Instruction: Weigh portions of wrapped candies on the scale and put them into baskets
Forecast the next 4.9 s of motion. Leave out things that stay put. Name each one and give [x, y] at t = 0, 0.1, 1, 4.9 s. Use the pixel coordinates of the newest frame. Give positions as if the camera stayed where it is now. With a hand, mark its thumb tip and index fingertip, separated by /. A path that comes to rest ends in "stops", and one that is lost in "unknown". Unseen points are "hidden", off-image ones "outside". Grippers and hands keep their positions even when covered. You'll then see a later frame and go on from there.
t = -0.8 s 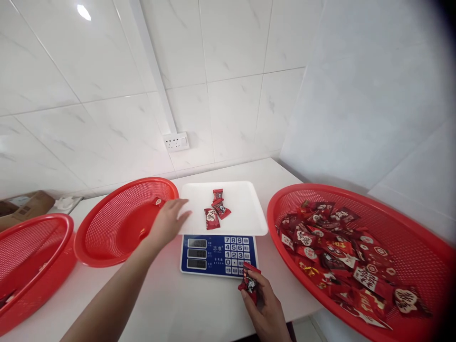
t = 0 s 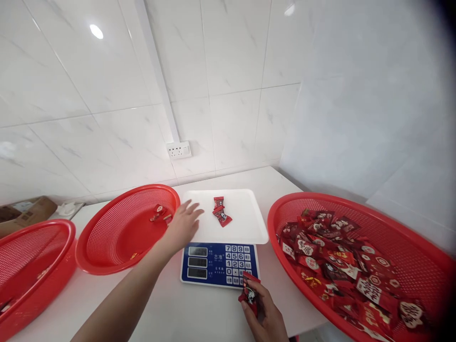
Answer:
red and black candy packet: [222, 218] [224, 219] [138, 227] hidden
left hand: [194, 219]/[203, 212] [208, 222]/[225, 215] [219, 211]/[222, 202] unknown
right hand: [245, 298]/[246, 282] [247, 299]/[247, 282] [247, 299]/[247, 282] [328, 295]/[319, 276]

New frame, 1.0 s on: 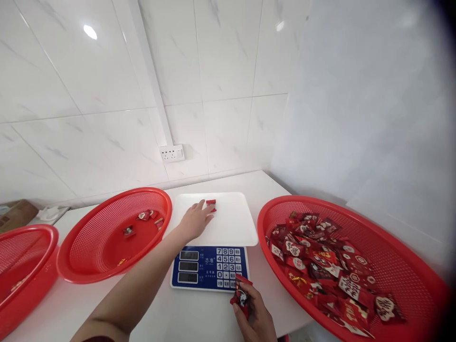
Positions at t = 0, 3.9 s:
right hand: [237, 302]/[238, 285] [313, 295]/[306, 277]

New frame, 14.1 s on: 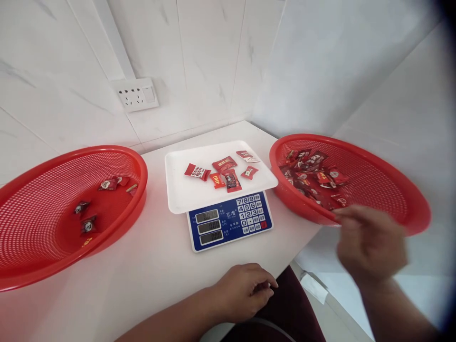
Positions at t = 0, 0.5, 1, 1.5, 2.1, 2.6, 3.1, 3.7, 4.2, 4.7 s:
red candy packet with dark picture: [231, 181] [231, 181] [231, 181] [231, 181] [231, 181] [221, 184] [211, 187] [226, 178] stops
red candy packet with pale lettering: [224, 164] [224, 164] [224, 164] [224, 164] [224, 164] hidden hidden [210, 168] hidden hidden
left hand: [271, 292]/[281, 290] [268, 294]/[280, 289] [271, 295]/[281, 292] [280, 293]/[286, 288] [221, 182]/[209, 164] [264, 174]/[253, 154] [244, 169]/[241, 160] [220, 178]/[206, 162] [237, 166]/[231, 156] [235, 172]/[230, 162]
right hand: [337, 215]/[333, 204] [275, 215]/[272, 214] [274, 220]/[270, 213] [275, 227]/[270, 218] [275, 228]/[268, 220] [274, 229]/[267, 221] [275, 230]/[266, 226] stops

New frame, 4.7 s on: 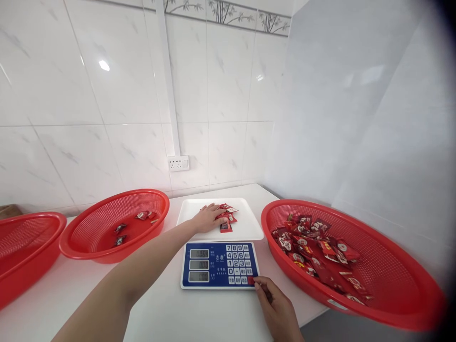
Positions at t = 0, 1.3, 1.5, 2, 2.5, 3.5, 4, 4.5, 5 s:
red and white candy packet: [231, 206] [231, 206] [231, 206] [231, 206] [231, 206] [231, 206] [228, 201] [225, 198] [221, 199]

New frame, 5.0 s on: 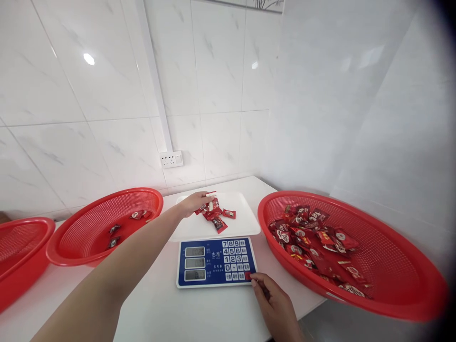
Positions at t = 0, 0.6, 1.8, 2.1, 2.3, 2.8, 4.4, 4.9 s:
red candy packet with pale lettering: [212, 213] hidden [197, 187] [110, 191] hidden hidden hidden hidden
left hand: [216, 197]/[214, 202] [231, 211]/[220, 205] [197, 180]/[193, 185] [105, 184]/[102, 197] unknown

